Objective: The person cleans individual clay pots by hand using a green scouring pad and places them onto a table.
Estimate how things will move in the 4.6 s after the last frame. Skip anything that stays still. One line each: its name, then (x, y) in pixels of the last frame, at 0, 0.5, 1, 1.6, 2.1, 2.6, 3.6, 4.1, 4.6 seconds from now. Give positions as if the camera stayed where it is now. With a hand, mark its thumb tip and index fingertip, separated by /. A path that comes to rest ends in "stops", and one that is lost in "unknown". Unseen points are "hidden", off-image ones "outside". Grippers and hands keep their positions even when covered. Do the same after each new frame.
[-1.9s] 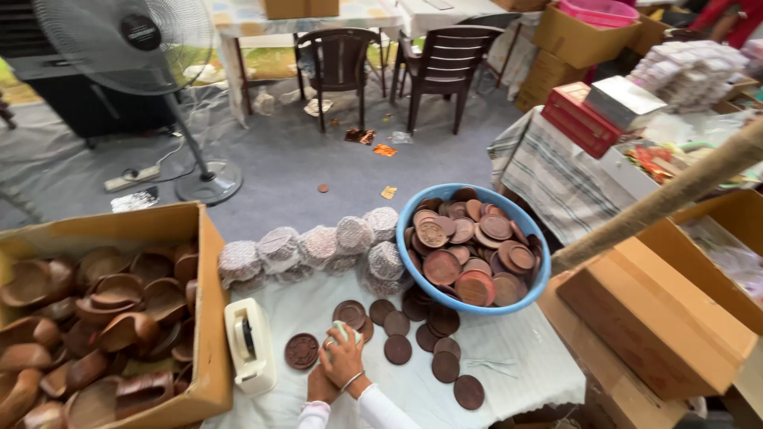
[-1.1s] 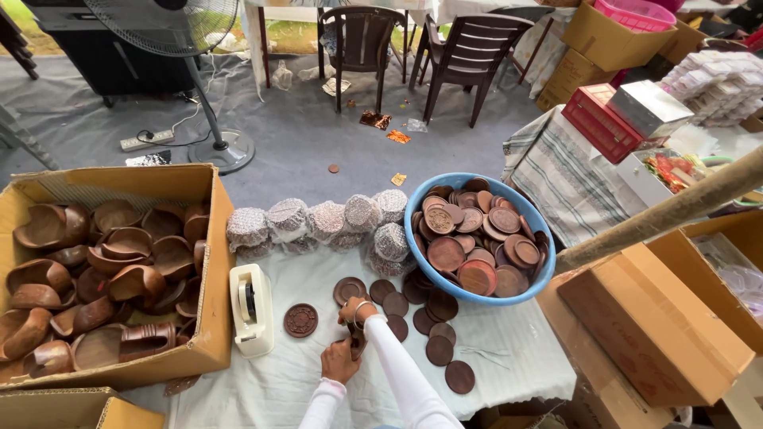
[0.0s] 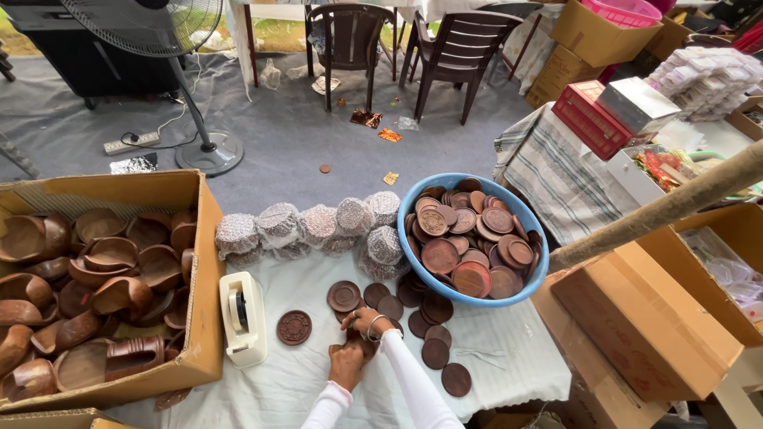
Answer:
brown clay pot: (361, 343) (354, 341) (330, 344) (335, 348) (336, 345) (335, 353) (339, 341) (334, 347) (341, 345)
green scouring pad: (352, 313) (351, 315) (324, 313) (336, 316) (349, 327) (351, 325) (357, 322) (354, 320) (352, 319)
left hand: (356, 364)/(359, 350) (354, 352)/(352, 349) (336, 342)/(328, 338) (344, 359)/(334, 349) (332, 371)/(331, 351) (328, 374)/(325, 354) (329, 366)/(329, 345) (333, 368)/(322, 351) (338, 359)/(337, 340)
right hand: (354, 327)/(344, 328) (347, 317)/(344, 313) (322, 315)/(317, 305) (342, 303)/(329, 302) (330, 314)/(339, 329) (319, 325)/(332, 337) (353, 303)/(340, 316) (320, 322)/(328, 323) (351, 302)/(346, 314)

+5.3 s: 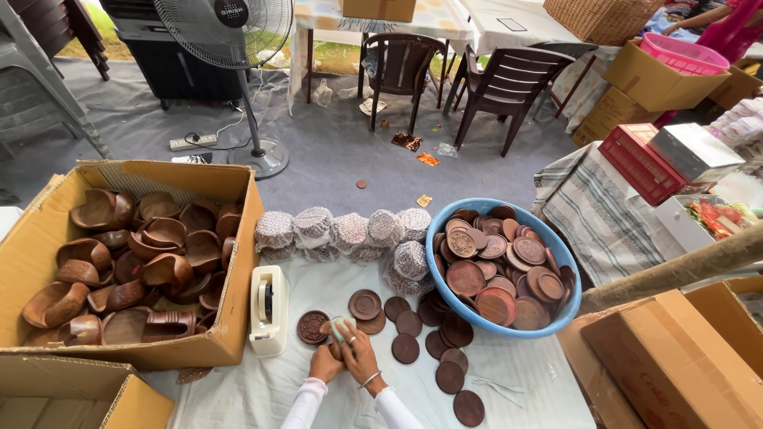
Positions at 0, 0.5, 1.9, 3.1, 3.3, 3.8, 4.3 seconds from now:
green scouring pad: (337, 332) (331, 325) (359, 323) (360, 325) (362, 330) (330, 328) (355, 324)
left hand: (353, 361)/(339, 355) (347, 360)/(340, 352) (366, 367)/(359, 346) (361, 371)/(357, 355) (356, 369)/(353, 354) (360, 366)/(349, 344) (354, 365)/(351, 351)
right hand: (345, 342)/(341, 319) (323, 344)/(311, 331) (349, 316)/(356, 308) (350, 320)/(355, 314) (351, 338)/(360, 317) (315, 341)/(315, 336) (345, 329)/(352, 314)

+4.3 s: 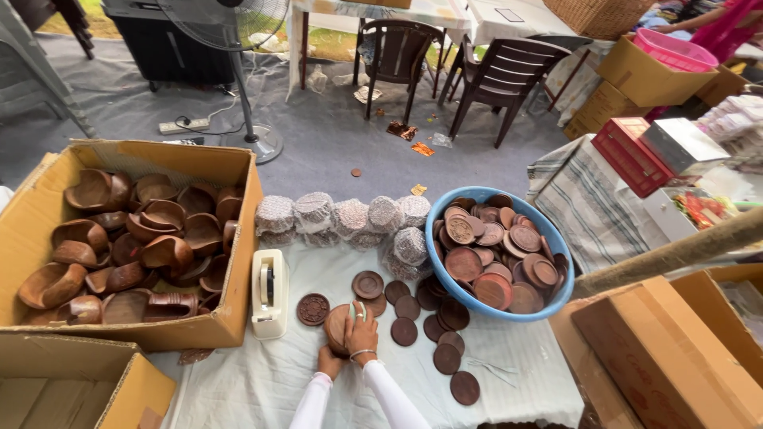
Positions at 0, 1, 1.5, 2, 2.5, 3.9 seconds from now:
green scouring pad: (358, 312) (358, 315) (337, 313) (353, 321) (346, 310) (342, 311)
right hand: (347, 317)/(354, 302) (350, 324)/(354, 305) (320, 329)/(314, 318) (336, 335)/(340, 312) (331, 316)/(332, 302) (323, 327)/(322, 306)

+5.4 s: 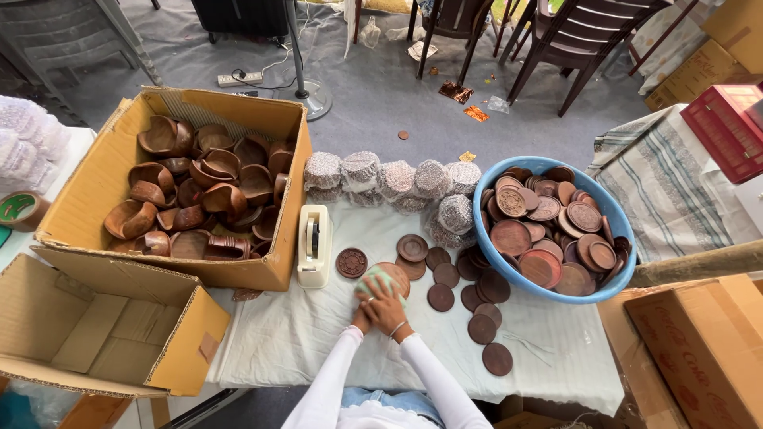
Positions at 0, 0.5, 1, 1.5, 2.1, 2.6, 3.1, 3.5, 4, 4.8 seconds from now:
brown clay pot: (386, 285) (379, 288) (382, 286) (378, 288) (382, 285) (385, 289) (386, 298) (385, 297) (380, 301) (390, 297)
green scouring pad: (374, 284) (390, 271) (402, 284) (373, 266) (396, 277) (402, 285) (386, 273) (401, 281) (394, 275) (398, 271)
left hand: (373, 291)/(388, 285) (387, 309)/(385, 298) (385, 307)/(383, 299) (389, 310)/(388, 300) (389, 306)/(388, 298) (396, 303)/(383, 293) (393, 307)/(387, 303) (392, 314)/(383, 307) (392, 308)/(385, 307) (399, 311)/(396, 299)
right hand: (366, 299)/(361, 286) (367, 266)/(370, 264) (384, 292)/(396, 273) (364, 276)/(360, 271) (396, 273)/(396, 260) (407, 270)/(401, 261) (375, 272)/(377, 272) (403, 268)/(395, 272) (375, 283)/(381, 267) (390, 266)/(395, 269)

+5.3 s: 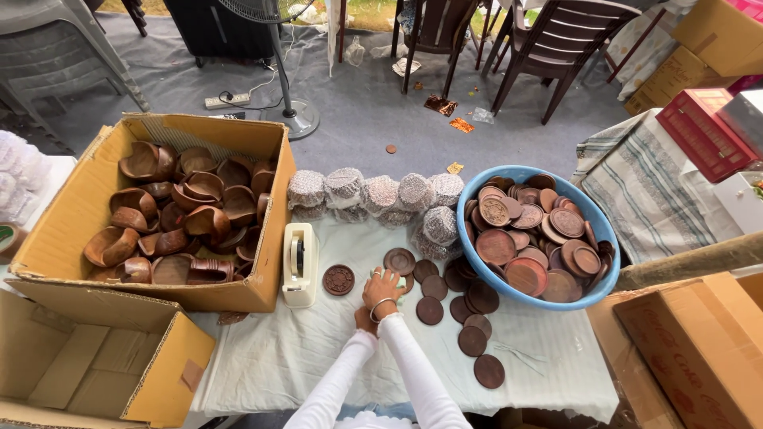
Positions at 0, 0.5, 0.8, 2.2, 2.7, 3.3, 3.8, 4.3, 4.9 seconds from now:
brown clay pot: (376, 307) (380, 307) hidden (361, 301) (361, 312) (368, 312) stops
green scouring pad: (389, 279) (384, 280) (381, 281) (362, 278) (365, 279) (372, 285) (372, 287) (380, 288) (413, 281)
left hand: (388, 300)/(384, 297) (389, 322)/(382, 312) (393, 315)/(388, 305) (375, 305)/(363, 299) (372, 304)/(365, 298) (378, 308)/(370, 304) (386, 329)/(376, 318) (387, 333)/(375, 319) (375, 330)/(371, 310)
right hand: (368, 279)/(380, 262) (377, 280)/(384, 281) (371, 281)/(379, 277) (362, 278)/(366, 276) (358, 289)/(371, 277) (365, 292)/(378, 278) (376, 290)/(374, 277) (383, 289)/(388, 275) (422, 274)/(416, 283)

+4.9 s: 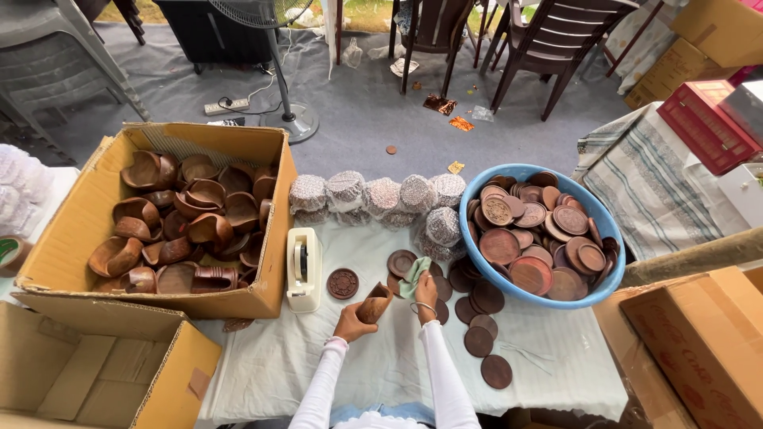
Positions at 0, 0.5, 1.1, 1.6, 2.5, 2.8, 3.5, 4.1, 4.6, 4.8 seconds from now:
brown clay pot: (374, 305) (378, 320) (375, 309) (376, 315) (372, 313) (370, 313) (371, 316) (378, 311) (385, 305) (385, 308)
green scouring pad: (414, 276) (378, 293) (388, 288) (380, 295) (385, 290) (375, 296) (380, 301) (381, 292) (386, 290) (388, 289)
left hand: (377, 326)/(373, 306) (378, 339)/(371, 322) (388, 320)/(371, 314) (385, 325)/(372, 315) (381, 324)/(365, 315) (381, 324)/(364, 314) (375, 328)/(361, 302) (387, 325)/(371, 320) (387, 323)/(375, 312) (388, 320)/(376, 312)
right hand: (422, 270)/(417, 279) (374, 298)/(367, 295) (377, 294)/(373, 294) (381, 292)/(373, 293) (388, 289)/(378, 287) (381, 293)/(371, 289) (382, 289)/(374, 295) (381, 286)/(382, 290) (398, 282)/(394, 288) (395, 288)/(391, 285)

